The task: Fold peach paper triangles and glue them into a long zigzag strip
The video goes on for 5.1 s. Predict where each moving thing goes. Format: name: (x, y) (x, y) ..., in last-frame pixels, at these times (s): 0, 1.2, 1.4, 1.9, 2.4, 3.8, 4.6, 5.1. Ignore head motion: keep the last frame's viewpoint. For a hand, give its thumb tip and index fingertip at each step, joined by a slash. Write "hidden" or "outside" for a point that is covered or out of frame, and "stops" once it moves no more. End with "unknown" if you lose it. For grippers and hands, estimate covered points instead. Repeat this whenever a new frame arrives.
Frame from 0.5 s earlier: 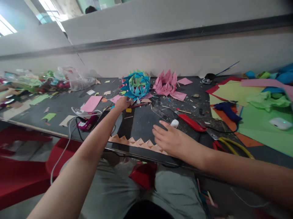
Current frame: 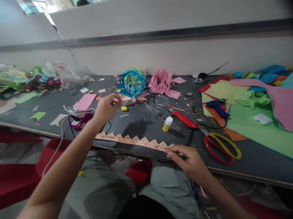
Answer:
peach zigzag paper strip: (132, 141) (132, 141) (132, 141) (132, 141) (132, 141) (127, 143) (122, 134) (107, 134)
folded peach paper triangle: (124, 98) (179, 161) (183, 163) (185, 149) (184, 149) (182, 150) hidden hidden
left hand: (121, 103)/(122, 103) (180, 173)/(183, 170) (183, 171)/(184, 171) (179, 150)/(177, 150) (180, 152)/(179, 152) (176, 164)/(179, 154) (90, 129)/(96, 125) (143, 142)/(146, 139)
right hand: (168, 151)/(165, 155) (183, 171)/(180, 169) (186, 171)/(184, 172) (189, 150)/(188, 151) (187, 151)/(186, 151) (185, 161)/(177, 153) (171, 156)/(164, 153) (167, 133)/(172, 130)

